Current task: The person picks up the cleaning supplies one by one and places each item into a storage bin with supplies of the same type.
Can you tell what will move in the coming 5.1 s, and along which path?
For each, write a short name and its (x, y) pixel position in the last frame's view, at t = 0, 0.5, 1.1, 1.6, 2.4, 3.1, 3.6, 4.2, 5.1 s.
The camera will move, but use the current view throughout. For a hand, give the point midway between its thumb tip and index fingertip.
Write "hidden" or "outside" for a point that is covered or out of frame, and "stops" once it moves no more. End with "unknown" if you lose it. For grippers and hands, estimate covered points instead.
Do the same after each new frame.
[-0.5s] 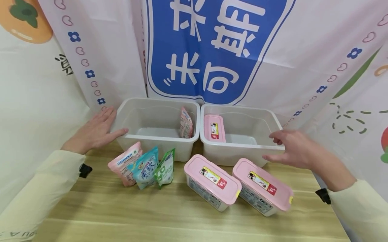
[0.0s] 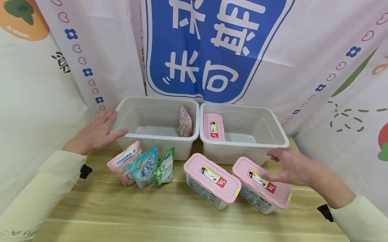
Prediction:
white tub with pink lid: (261, 186) (261, 186) (259, 185) (259, 185) (264, 183) (269, 176) (274, 168) (276, 151) (267, 119)
right hand: (259, 170) (256, 179) (251, 182) (251, 181) (256, 179) (261, 172) (263, 163) (264, 144) (256, 110)

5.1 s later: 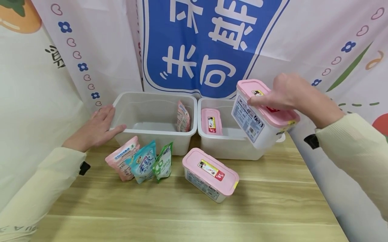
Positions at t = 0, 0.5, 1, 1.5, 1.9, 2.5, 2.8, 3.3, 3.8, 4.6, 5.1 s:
white tub with pink lid: (264, 113) (260, 102) (251, 99) (246, 104) (244, 111) (241, 116) (239, 118) (237, 120) (236, 121) (233, 123) (233, 123)
right hand: (254, 104) (249, 91) (241, 88) (237, 95) (235, 100) (232, 109) (231, 113) (229, 116) (228, 118) (225, 122) (224, 121)

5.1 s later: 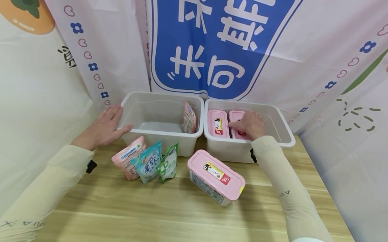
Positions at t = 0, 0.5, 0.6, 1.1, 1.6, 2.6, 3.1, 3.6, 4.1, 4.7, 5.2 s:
right hand: (231, 123) (231, 124) (231, 124) (232, 124) (232, 126) (231, 127) (225, 140) (216, 156) (213, 174) (209, 179) (209, 176)

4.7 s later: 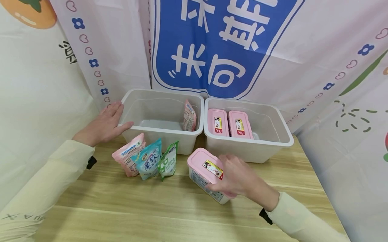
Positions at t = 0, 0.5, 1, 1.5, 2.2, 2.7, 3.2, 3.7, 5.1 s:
white tub with pink lid: (215, 176) (214, 176) (214, 177) (217, 176) (230, 175) (245, 172) (257, 163) (265, 152) (271, 121)
right hand: (208, 176) (209, 173) (209, 174) (213, 172) (224, 170) (237, 167) (249, 156) (255, 142) (262, 114)

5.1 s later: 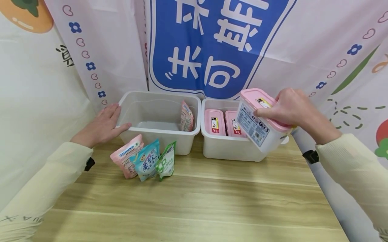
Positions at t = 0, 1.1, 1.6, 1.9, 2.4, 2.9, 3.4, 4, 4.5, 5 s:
white tub with pink lid: (266, 120) (268, 112) (267, 113) (267, 116) (265, 119) (262, 121) (260, 123) (260, 125) stops
right hand: (257, 113) (262, 103) (261, 106) (261, 108) (259, 114) (256, 119) (254, 121) (252, 124) (250, 127) (250, 128)

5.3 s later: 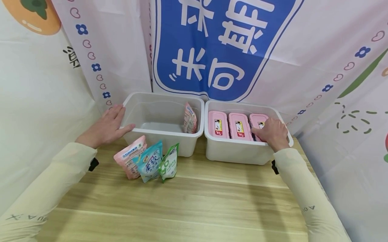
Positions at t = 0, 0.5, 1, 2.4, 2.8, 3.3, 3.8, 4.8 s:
right hand: (253, 131) (253, 132) (253, 132) (256, 133) (262, 126) (269, 127) (266, 130) (266, 130)

